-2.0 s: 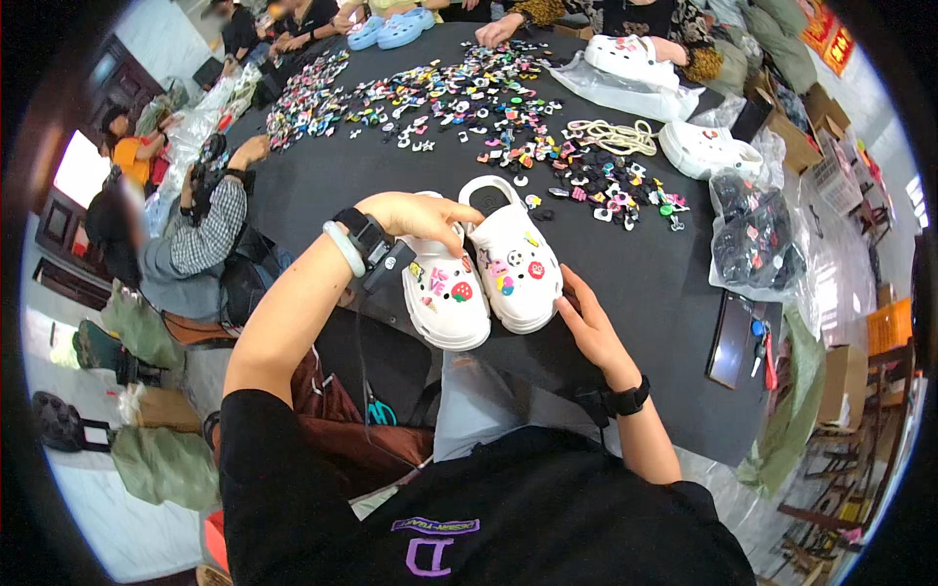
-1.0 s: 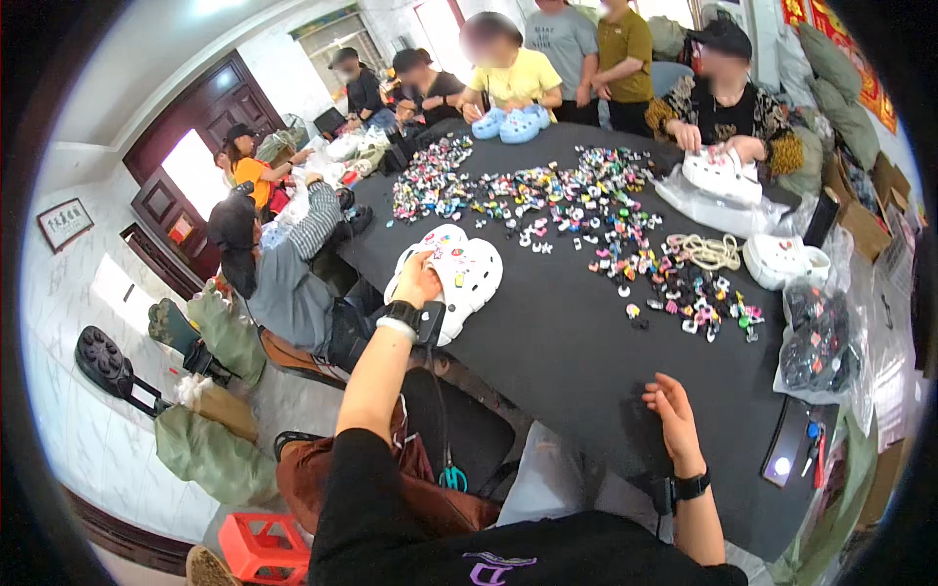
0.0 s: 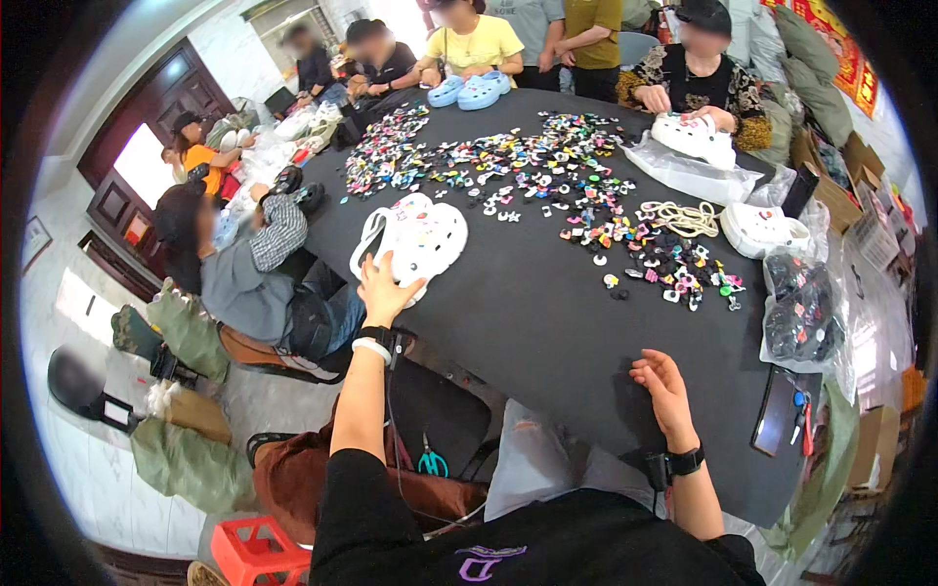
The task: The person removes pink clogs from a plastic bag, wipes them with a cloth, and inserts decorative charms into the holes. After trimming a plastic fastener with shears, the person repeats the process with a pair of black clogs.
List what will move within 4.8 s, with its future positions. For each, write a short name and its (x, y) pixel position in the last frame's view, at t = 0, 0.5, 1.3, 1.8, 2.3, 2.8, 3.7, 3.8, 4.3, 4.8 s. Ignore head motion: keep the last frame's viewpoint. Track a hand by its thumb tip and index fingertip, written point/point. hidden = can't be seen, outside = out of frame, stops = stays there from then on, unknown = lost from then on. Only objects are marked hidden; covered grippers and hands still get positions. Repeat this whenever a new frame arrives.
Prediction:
pair of white clogs with charms: (413, 242) (394, 223) stops
pair of pink clogs with charms: hidden hidden hidden hidden hidden (826, 475) (750, 358) (624, 342) (609, 372) (612, 343)
translucent plastic shoe bag: hidden hidden hidden hidden (798, 443) (836, 470) (751, 369) (624, 365) (605, 387) (609, 366)
left hand: (422, 286)/(390, 252) (405, 255)/(373, 224) (586, 374)/(586, 343) (582, 372)/(579, 343) (582, 380)/(581, 349) (589, 379)/(586, 351) (548, 377)/(567, 356) (487, 379)/(541, 361) (481, 460)/(491, 451) (522, 418)/(530, 421)
right hand: (646, 368)/(642, 352) (642, 365)/(638, 351) (848, 495)/(853, 468) (806, 460)/(807, 455) (810, 436)/(811, 436) (873, 461)/(871, 451) (820, 352)/(825, 319) (648, 394)/(659, 373) (709, 434)/(720, 411) (687, 415)/(704, 382)

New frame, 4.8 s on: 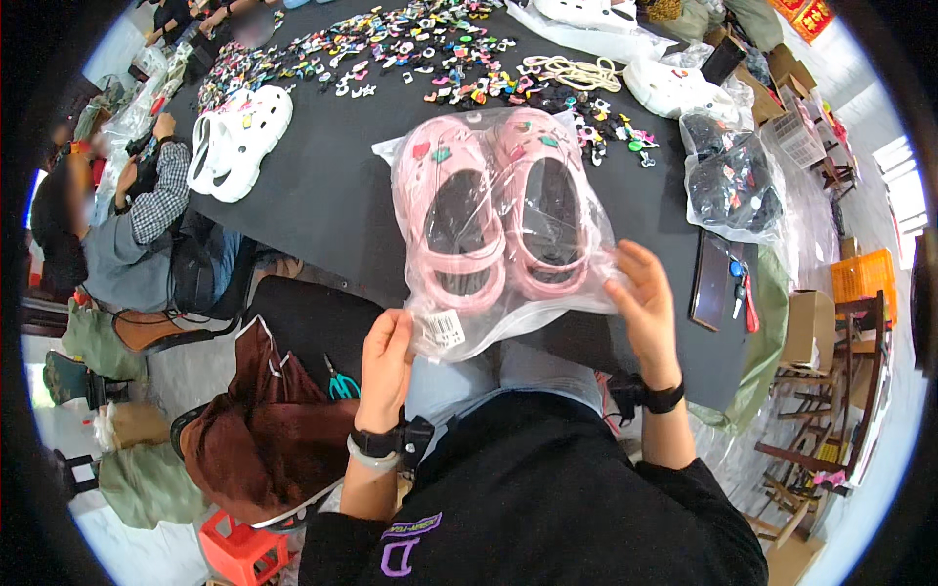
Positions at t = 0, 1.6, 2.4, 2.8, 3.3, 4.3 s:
pair of pink clogs with charms: (495, 208) (507, 211) (514, 212) (506, 207) (479, 207) (450, 323)
translucent plastic shoe bag: (498, 237) (501, 268) (487, 255) (472, 244) (473, 249) (460, 306)
left hand: (405, 319)/(415, 321) (352, 359)/(353, 385) (367, 342)/(370, 335) (345, 355)/(330, 342) (483, 316)/(493, 263) (379, 432)/(387, 420)
right hand: (607, 286)/(622, 246) (620, 355)/(621, 370) (594, 347)/(583, 328) (539, 369)/(529, 343) (595, 314)/(594, 291) (639, 194)/(560, 193)

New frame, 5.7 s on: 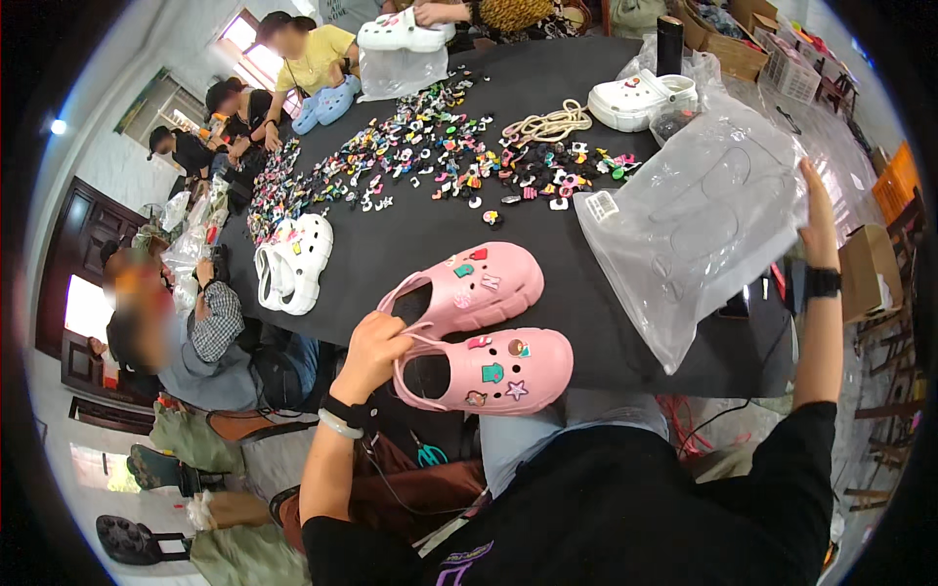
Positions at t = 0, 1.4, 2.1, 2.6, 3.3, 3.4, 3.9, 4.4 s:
pair of pink clogs with charms: (472, 325) (433, 258) stops
translucent plastic shoe bag: (696, 220) (545, 296) (530, 312) (544, 373) (539, 396) (545, 426) (454, 363) (503, 346)
left hand: (410, 350)/(402, 348) (430, 329)/(440, 309) (411, 361)/(416, 342) (425, 378)/(446, 365) (531, 467)/(519, 374) (523, 469)/(536, 412) (458, 408)/(435, 375) (466, 428)/(397, 392)
right hand: (799, 160)/(786, 152) (684, 132)/(646, 142) (643, 295)/(625, 278) (656, 335)/(616, 300) (555, 441)/(534, 440) (551, 437)/(529, 433) (517, 406)/(510, 309) (537, 374)/(534, 357)

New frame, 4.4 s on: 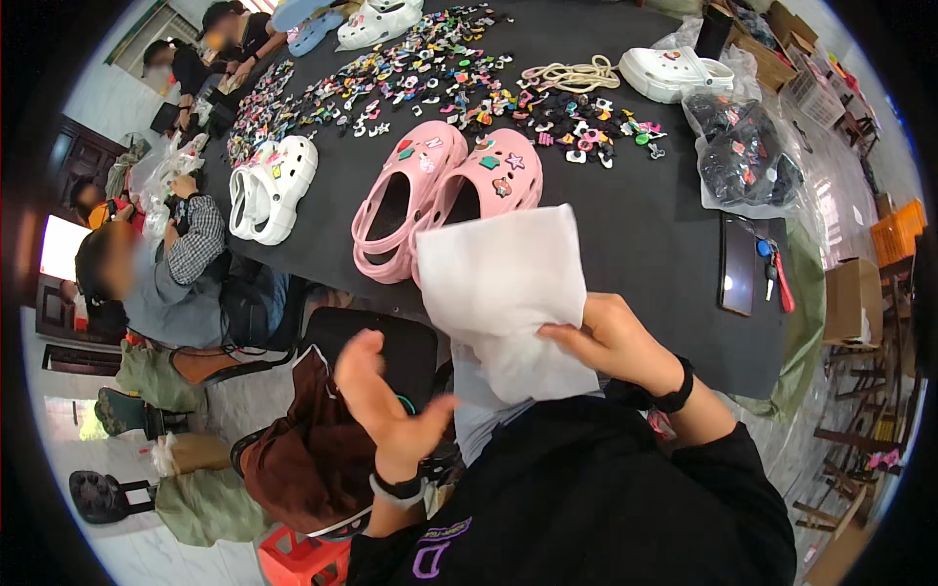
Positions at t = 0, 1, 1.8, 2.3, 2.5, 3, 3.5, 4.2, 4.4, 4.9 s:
pair of pink clogs with charms: (447, 190) (447, 190) (447, 190) (447, 190) (416, 216) (448, 210) (450, 204) (446, 205) (446, 205) (429, 215)
translucent plastic shoe bag: (503, 300) (455, 327) (453, 345) (333, 333) (339, 292) (390, 218) (383, 194) (380, 209) stops
left hand: (456, 393)/(380, 345) (441, 335)/(423, 308) (475, 407)/(422, 341) (341, 336)/(323, 318) (345, 294)/(334, 274) (382, 227)/(379, 198) (399, 212)/(397, 187) (397, 212)/(410, 186) (368, 257)/(369, 220) (417, 265)/(407, 242)
right hand: (539, 337)/(535, 317) (472, 387)/(459, 328) (438, 379)/(408, 336) (393, 279)/(354, 249) (381, 220)/(354, 203) (405, 171)/(386, 159) (401, 176)/(385, 174) (471, 137)/(454, 122) (556, 150)/(544, 136) (475, 181)/(475, 141)

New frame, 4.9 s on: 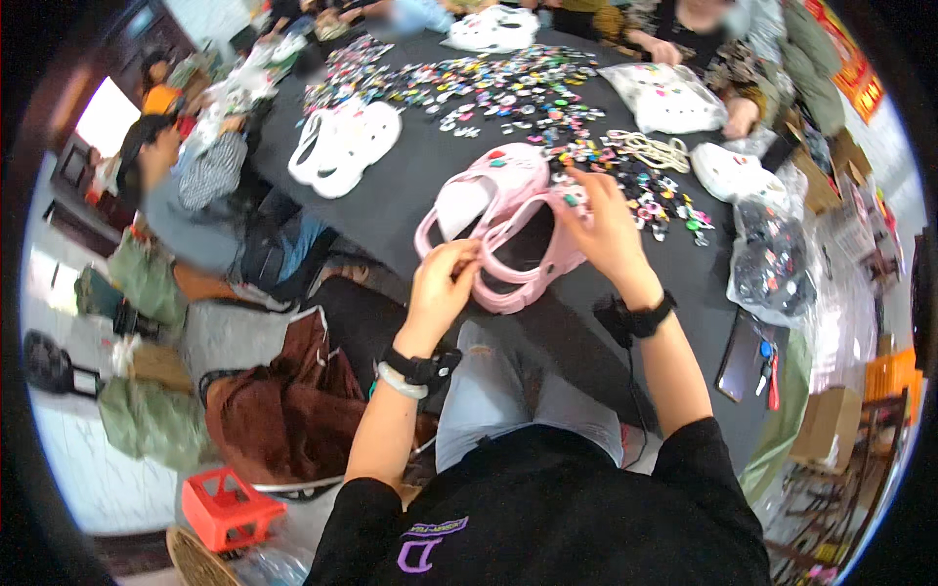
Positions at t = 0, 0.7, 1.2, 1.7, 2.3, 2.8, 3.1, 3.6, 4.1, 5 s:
teal-handled scissors: (384, 386) (384, 386) (378, 388) (394, 323) (429, 306) (455, 316) (458, 314) (449, 315) (455, 315) (364, 365)
left hand: (476, 265)/(476, 242) (387, 389)/(378, 390) (394, 386)/(386, 389) (400, 339)/(396, 320) (424, 311)/(429, 306) (450, 316)/(459, 317) (431, 308)/(458, 314) (417, 311)/(445, 314) (433, 311)/(457, 315) (375, 372)/(366, 369)
right hand: (560, 212)/(572, 178) (508, 279)/(481, 258) (510, 292)/(494, 271) (561, 188)/(563, 168) (528, 201)/(530, 189) (518, 287)/(527, 276) (521, 292)/(521, 275) (507, 287)/(518, 265) (506, 291)/(517, 273) (597, 151)/(595, 149)

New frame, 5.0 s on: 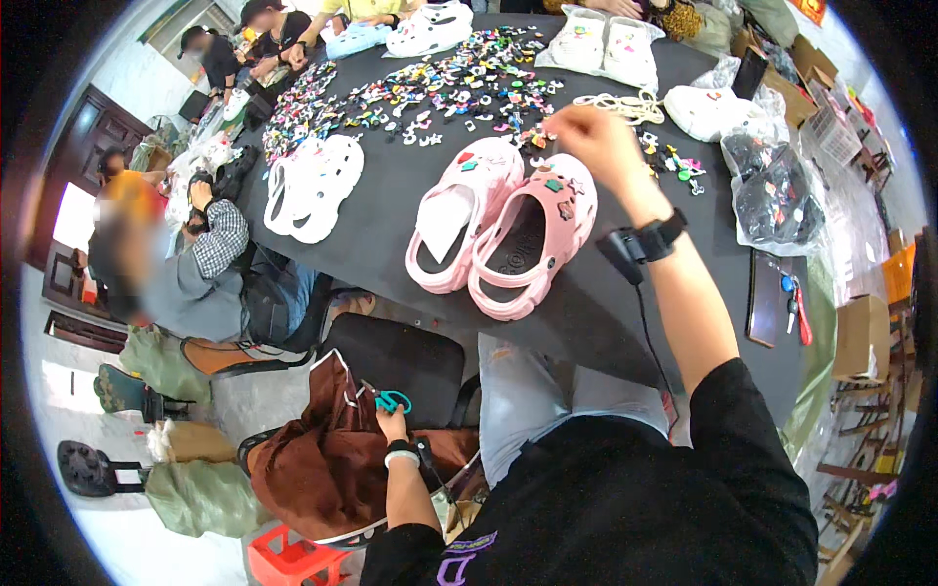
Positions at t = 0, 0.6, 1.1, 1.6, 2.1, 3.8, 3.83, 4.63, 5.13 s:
pair of pink clogs with charms: (501, 226) (501, 226) (501, 226) (501, 226) (496, 224) (460, 232) (458, 233) (442, 225) (442, 225)
left hand: (401, 403)/(391, 402) (426, 434)/(420, 417) (454, 541)/(460, 540) (436, 506)/(441, 512) (474, 286)/(463, 240) (423, 206)/(437, 187) (419, 206)/(431, 187) (158, 399)/(246, 315) (90, 501)/(70, 437)
right hand: (556, 126)/(554, 125) (449, 427)/(448, 419) (436, 425)/(404, 410) (566, 246)/(555, 206) (620, 251)/(631, 196) (594, 258)/(587, 236) (595, 257)/(588, 235) (647, 148)/(636, 111) (543, 179)/(542, 164)

